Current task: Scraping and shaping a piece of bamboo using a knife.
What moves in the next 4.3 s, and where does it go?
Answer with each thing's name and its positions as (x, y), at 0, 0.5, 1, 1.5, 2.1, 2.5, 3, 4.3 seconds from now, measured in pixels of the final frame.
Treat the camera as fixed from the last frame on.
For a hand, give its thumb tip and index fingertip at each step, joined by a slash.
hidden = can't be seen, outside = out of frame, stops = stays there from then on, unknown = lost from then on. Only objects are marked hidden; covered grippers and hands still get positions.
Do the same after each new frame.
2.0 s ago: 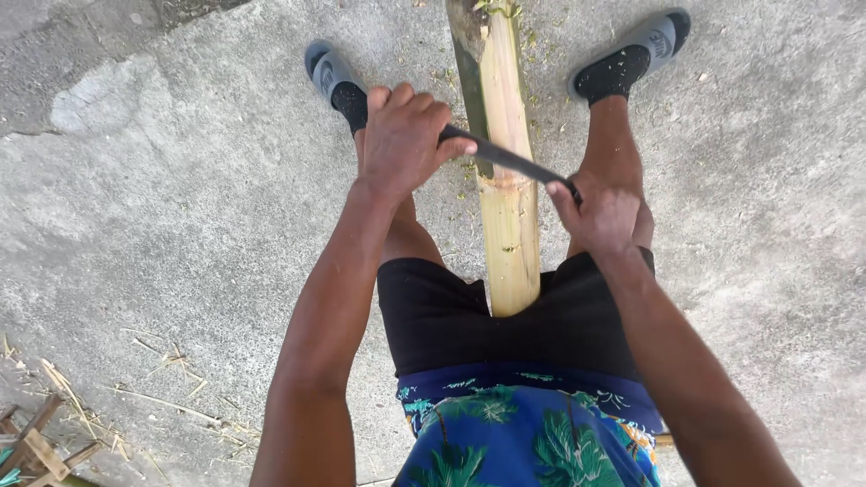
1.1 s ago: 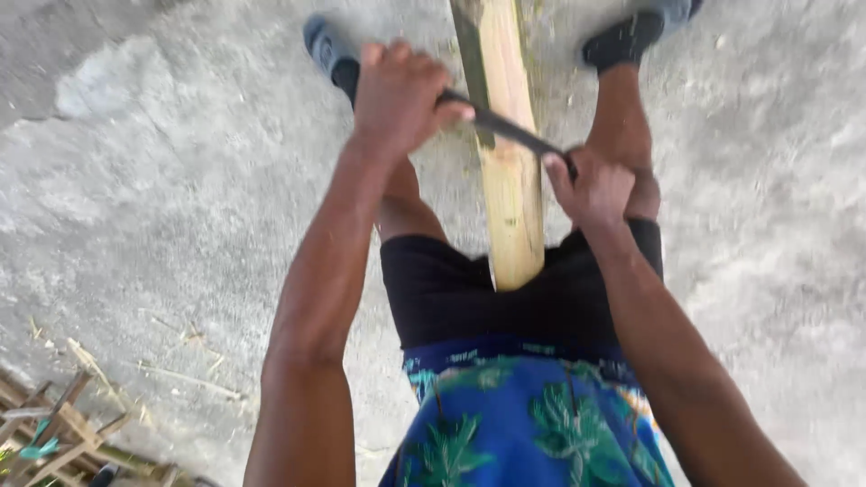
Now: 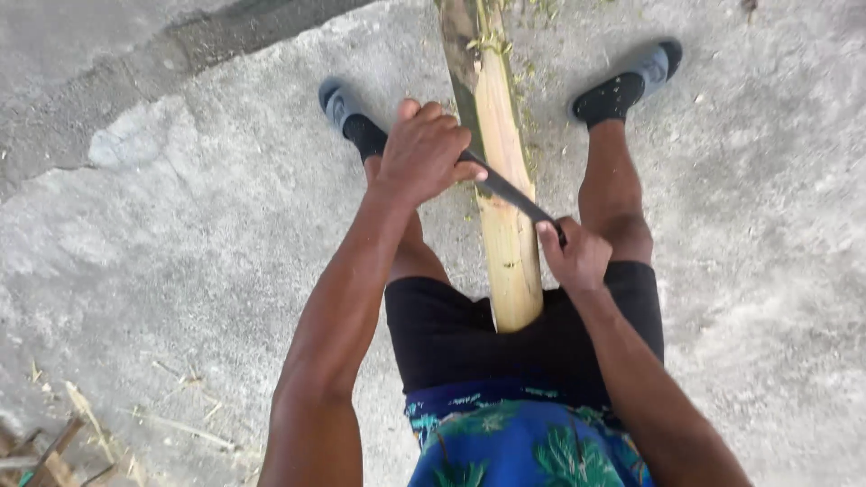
long dark machete: (498, 184) (481, 125) (545, 138) (527, 105) (531, 115) (516, 155) (485, 170) (478, 159)
partly peeled bamboo pole: (505, 198) (505, 198) (472, 216) (483, 208) (478, 200) (481, 197) (490, 212) (490, 212)
left hand: (482, 172)/(453, 151) (448, 156)/(402, 119) (503, 227)/(471, 215) (496, 228)/(498, 212) (508, 218)/(471, 213) (509, 220)/(462, 203) (427, 187)/(425, 147) (404, 154)/(400, 154)
right hand: (540, 218)/(556, 223) (533, 156)/(561, 167) (522, 223)/(537, 234) (525, 201)/(539, 190) (523, 189)/(539, 186) (540, 208)/(560, 191) (533, 200)/(543, 190) (535, 145)/(551, 161)

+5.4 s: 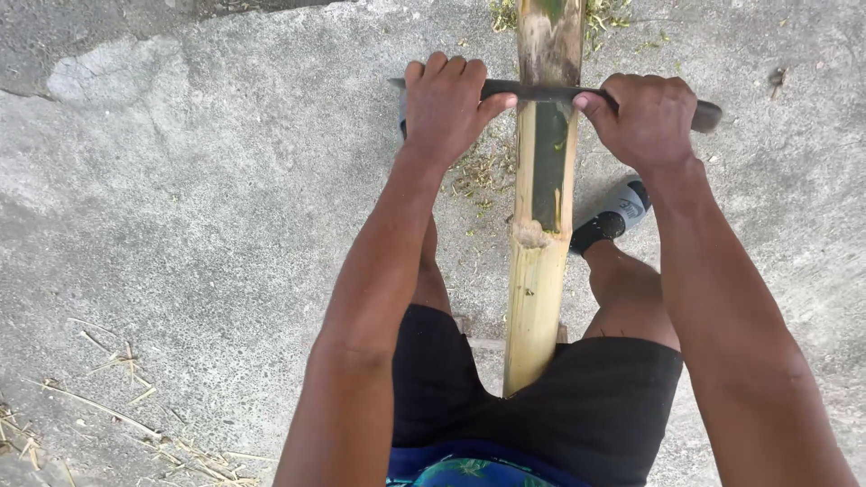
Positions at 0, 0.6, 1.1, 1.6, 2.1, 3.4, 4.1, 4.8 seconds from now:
long dark machete: (552, 93) (548, 108) (552, 116) (565, 104) (555, 149) (549, 100) (556, 212) (544, 271)
left hand: (513, 108)/(476, 93) (518, 111)/(484, 93) (523, 129)/(488, 111) (527, 112)/(493, 88) (524, 157)/(487, 136) unknown
right hand: (574, 105)/(616, 121) (576, 116)/(609, 133) (579, 133)/(610, 149) (593, 122)/(618, 135) (583, 160)/(610, 180) (584, 109)/(597, 98) (569, 209)/(600, 231) (556, 274)/(586, 285)

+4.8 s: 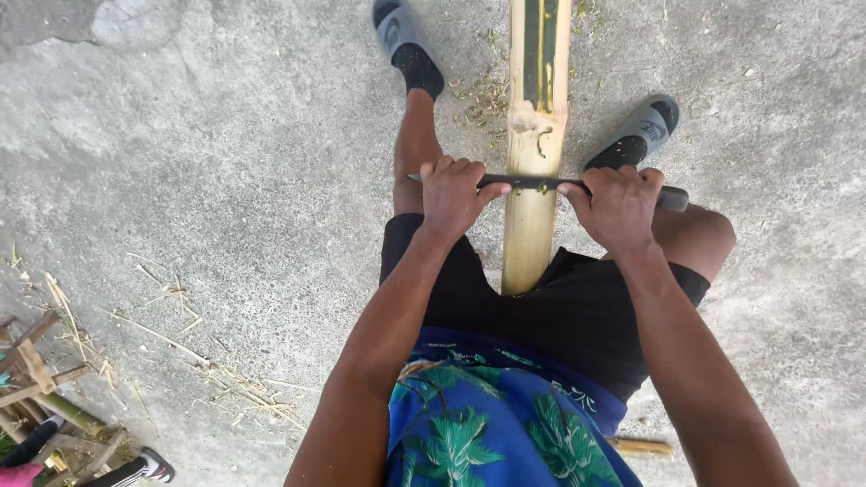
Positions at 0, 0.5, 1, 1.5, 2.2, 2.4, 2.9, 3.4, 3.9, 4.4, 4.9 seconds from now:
long dark machete: (547, 184) (557, 178) (586, 235) (589, 240) (594, 215) (591, 195) (582, 177) (559, 167) (558, 172) (562, 154) (564, 144)
left hand: (510, 190)/(479, 183) (518, 186)/(487, 178) (484, 215)/(484, 187) (486, 224)/(486, 191) (478, 196)/(484, 169) (475, 188)/(481, 161) (468, 151)/(477, 132) (506, 171)/(492, 163) (511, 170)/(493, 163) (512, 162)/(495, 154) (513, 155)/(495, 148)
right hand: (559, 186)/(591, 197) (572, 178)/(604, 191) (640, 259)/(673, 237) (650, 263)/(687, 250) (653, 232)/(694, 221) (651, 217)/(690, 215) (617, 191)/(660, 171) (547, 172)/(581, 178) (550, 174)/(589, 182) (552, 169)/(588, 176) (556, 161)/(594, 166)

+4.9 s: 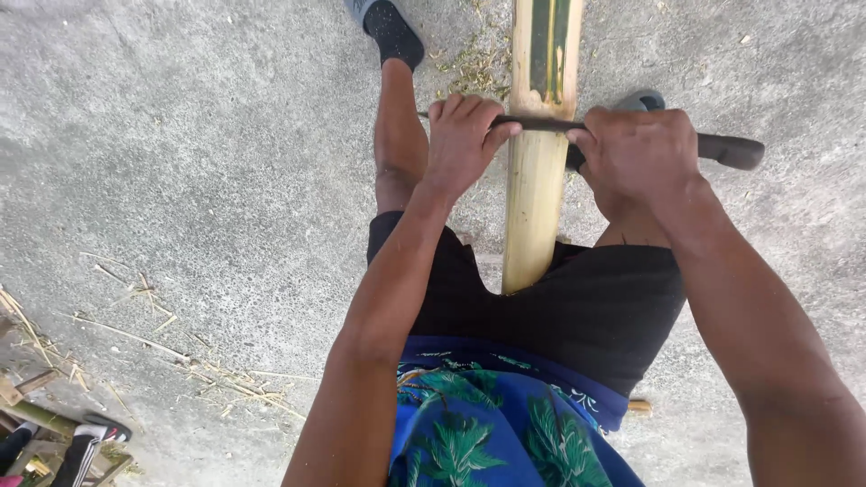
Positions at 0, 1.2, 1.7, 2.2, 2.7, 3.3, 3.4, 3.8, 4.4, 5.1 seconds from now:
long dark machete: (575, 127) (575, 170) (571, 131) (563, 131) (561, 133) (578, 145) stops
left hand: (519, 138)/(499, 129) (525, 170)/(503, 157) (531, 143)/(509, 136) (535, 141)/(516, 132) (530, 140)/(509, 133) (501, 141)/(484, 125) (502, 141)/(486, 127) (509, 143)/(491, 131) (508, 143)/(491, 132) (503, 146)/(485, 135)
right hand: (566, 146)/(606, 153) (571, 175)/(602, 179) (573, 140)/(595, 145) (565, 140)/(583, 146) (565, 140)/(583, 144) (575, 157)/(610, 164) (579, 158)/(614, 163) (580, 159)/(619, 165) (577, 157)/(620, 167) (572, 159)/(610, 164)

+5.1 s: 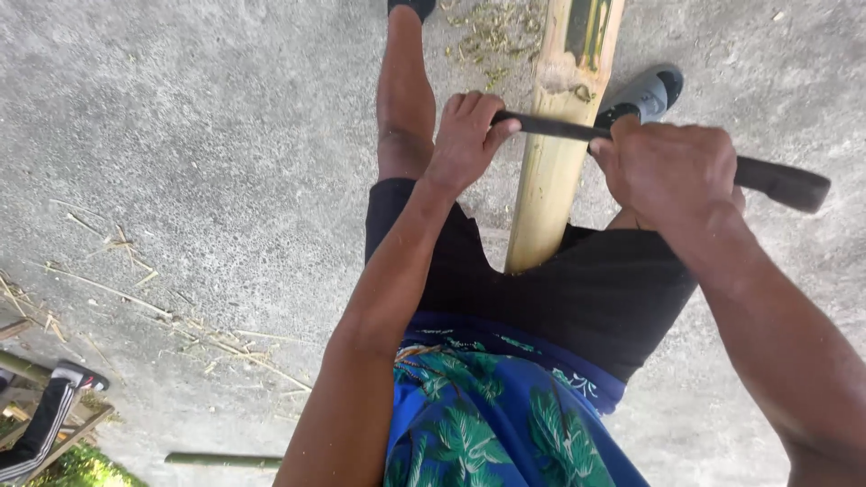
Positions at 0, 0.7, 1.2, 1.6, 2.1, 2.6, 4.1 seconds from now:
long dark machete: (601, 135) (608, 124) (609, 151) (618, 135) outside outside outside
left hand: (519, 133)/(500, 119) (524, 115)/(505, 100) (525, 143)/(504, 129) (528, 136)/(502, 126) outside unknown
right hand: (595, 152)/(634, 160) (607, 137)/(645, 147) (604, 163)/(647, 174) (615, 143)/(649, 155) (613, 5)/(651, 30) (659, 0)/outside (643, 15)/(660, 11)

